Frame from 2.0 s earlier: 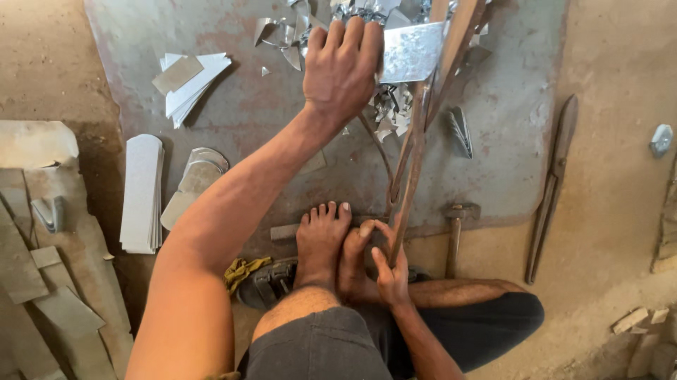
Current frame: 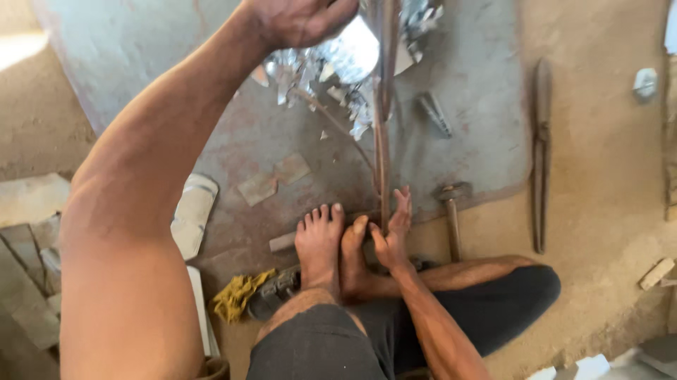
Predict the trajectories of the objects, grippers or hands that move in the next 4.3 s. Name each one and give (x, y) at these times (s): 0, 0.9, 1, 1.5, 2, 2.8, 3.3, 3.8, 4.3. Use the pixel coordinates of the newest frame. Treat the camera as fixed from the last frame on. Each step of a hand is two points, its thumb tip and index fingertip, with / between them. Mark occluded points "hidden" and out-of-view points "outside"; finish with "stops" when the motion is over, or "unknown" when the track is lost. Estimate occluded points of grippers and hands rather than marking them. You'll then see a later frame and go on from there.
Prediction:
notched shiny metal plate: (344, 42) (344, 167) (340, 166) (312, 86) (346, 81) (346, 70) (339, 72) (345, 54) (350, 48)
left hand: (343, 9)/(342, 10) (320, 161)/(314, 131) (327, 159)/(339, 142) (319, 105)/(282, 37) (347, 100)/(338, 25) (344, 93)/(348, 21) (335, 93)/(352, 16) (355, 115)/(300, 25) (321, 59)/(322, 56)
right hand: (371, 225)/(395, 193) (353, 212)/(343, 208) (347, 210)/(339, 210) (365, 210)/(390, 182) (378, 264)/(375, 259) (374, 235)/(372, 215) (375, 241)/(375, 218) (375, 234)/(374, 212) (375, 231)/(373, 209)

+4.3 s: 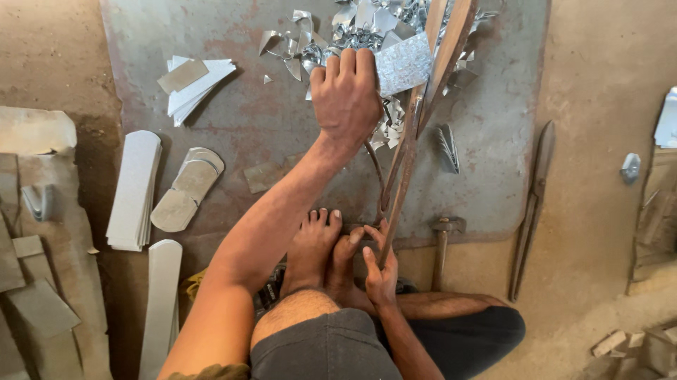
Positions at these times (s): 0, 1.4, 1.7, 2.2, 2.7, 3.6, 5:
notched shiny metal plate: (391, 69) (397, 69) (390, 73) (388, 74) (306, 73) (191, 174) hidden
stack of rounded notched metal plates: (188, 190) (188, 190) (188, 190) (188, 190) (185, 186) (181, 182) (208, 141)
left hand: (361, 71)/(363, 69) (373, 44)/(373, 40) (376, 52)/(367, 44) (383, 45)/(372, 43) (269, 77)/(269, 60) (200, 181)/(173, 159) (218, 134)/(212, 121)
right hand: (367, 248)/(368, 227) (363, 257)/(379, 225) (364, 270)/(371, 241) (361, 269)/(376, 237) (363, 244)/(401, 219) (379, 232)/(399, 217) (367, 226)/(375, 207)

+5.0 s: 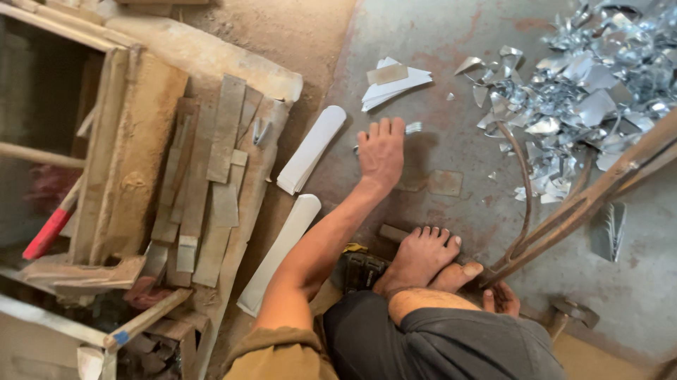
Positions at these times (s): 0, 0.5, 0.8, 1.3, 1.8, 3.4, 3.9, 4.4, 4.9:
large long-handled metal shears: (606, 188) (606, 188) (606, 188) (606, 188) (606, 188) hidden hidden (614, 161) (584, 194)
stack of rounded notched metal plates: (391, 137) (369, 83) (333, 45) (332, 39) (319, 52) stops
small dull rectangular metal template: (387, 74) (387, 74) (387, 74) (387, 74) (387, 74) (387, 74) (387, 74) (387, 74) (398, 97)
left hand: (395, 134)/(397, 123) (378, 92)/(365, 57) (352, 33)/outside (329, 32)/(316, 2) (438, 158)/(446, 136) unknown
right hand: (486, 270)/(499, 256) (487, 269)/(503, 262) (489, 272)/(511, 263) (491, 275)/(508, 271) (507, 276)/(534, 276) unknown

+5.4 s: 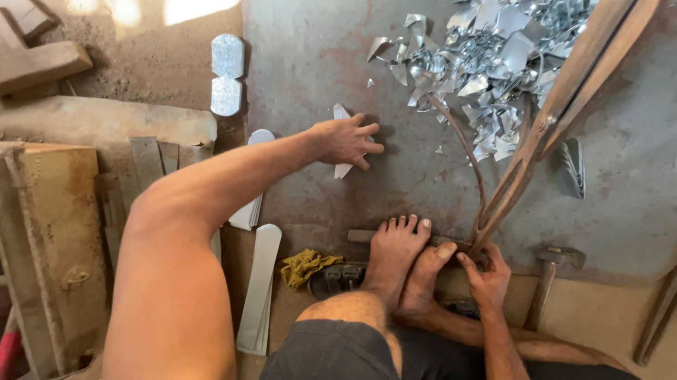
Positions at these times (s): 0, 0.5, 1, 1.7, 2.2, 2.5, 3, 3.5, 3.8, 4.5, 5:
stack of triangular metal sheets: (347, 141) (348, 132) (367, 138) (367, 133) (357, 139) stops
small dull rectangular metal template: (341, 115) (360, 133) (382, 142) (430, 233) (418, 194) (418, 194) hidden hidden hidden hidden hidden
bundle of folded V-shaped metal pieces: (573, 168) (573, 168) (573, 168) (573, 168) (573, 168) (565, 158) (450, 224) (222, 268) outside outside outside
left hand: (353, 159)/(368, 170) (366, 138)/(336, 109) (374, 137)/(365, 110) (371, 165)/(385, 129) (403, 226)/(413, 202) (414, 224)/(420, 204) (447, 250)/(472, 193) (237, 265)/(208, 250) outside outside outside
right hand: (458, 249)/(470, 234) (461, 247)/(494, 237) (374, 133)/(392, 122) (432, 230)/(439, 221) (563, 188)/(584, 133) (569, 182)/(560, 145) (452, 230)/(462, 210) (302, 265)/(272, 222) (345, 227)/(317, 228) (368, 219)/(337, 217) (365, 203)/(340, 216)

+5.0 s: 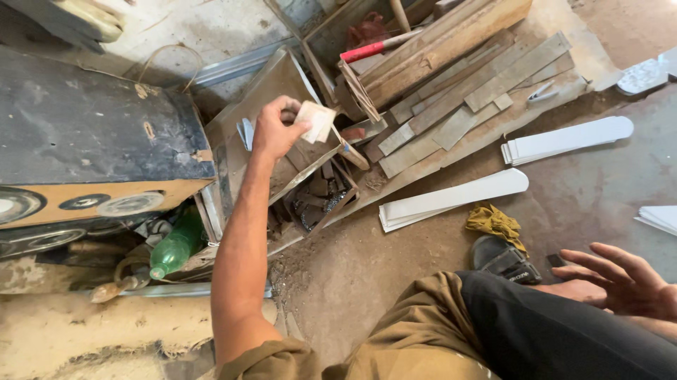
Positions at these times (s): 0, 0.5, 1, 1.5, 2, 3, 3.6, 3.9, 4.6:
small off-white square pieces: (314, 120) (401, 190) (312, 196) hidden hidden hidden (294, 215) (230, 210) (211, 211)
left hand: (311, 128)/(307, 112) (395, 183)/(392, 171) (308, 191)/(299, 188) (254, 206)/(248, 209) (254, 198)/(249, 202) (278, 177)/(272, 179) (293, 207)/(285, 201) (229, 207)/(218, 202) (207, 195)/(198, 191)
right hand: (650, 259)/(587, 242) (671, 292)/(605, 252) (632, 270)/(597, 240) (637, 262)/(595, 237) (626, 254)/(578, 243) (640, 270)/(601, 243) (628, 285)/(594, 258) (610, 289)/(582, 264) (609, 303)/(586, 277)

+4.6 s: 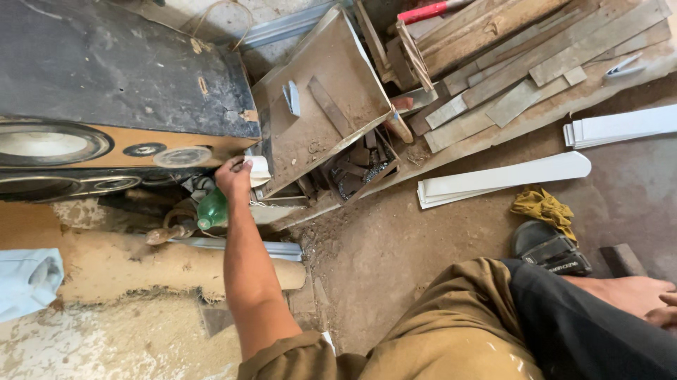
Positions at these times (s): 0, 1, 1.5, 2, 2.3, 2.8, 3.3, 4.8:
small dull rectangular metal template: hidden hidden outside outside outside outside outside (644, 368)
small off-white square pieces: (255, 170) (306, 179) hidden hidden hidden hidden hidden hidden
left hand: (250, 156)/(242, 151) (574, 202)/(578, 200) outside outside outside outside outside outside
right hand: (670, 303)/(646, 274) (663, 303)/outside outside outside outside outside outside outside

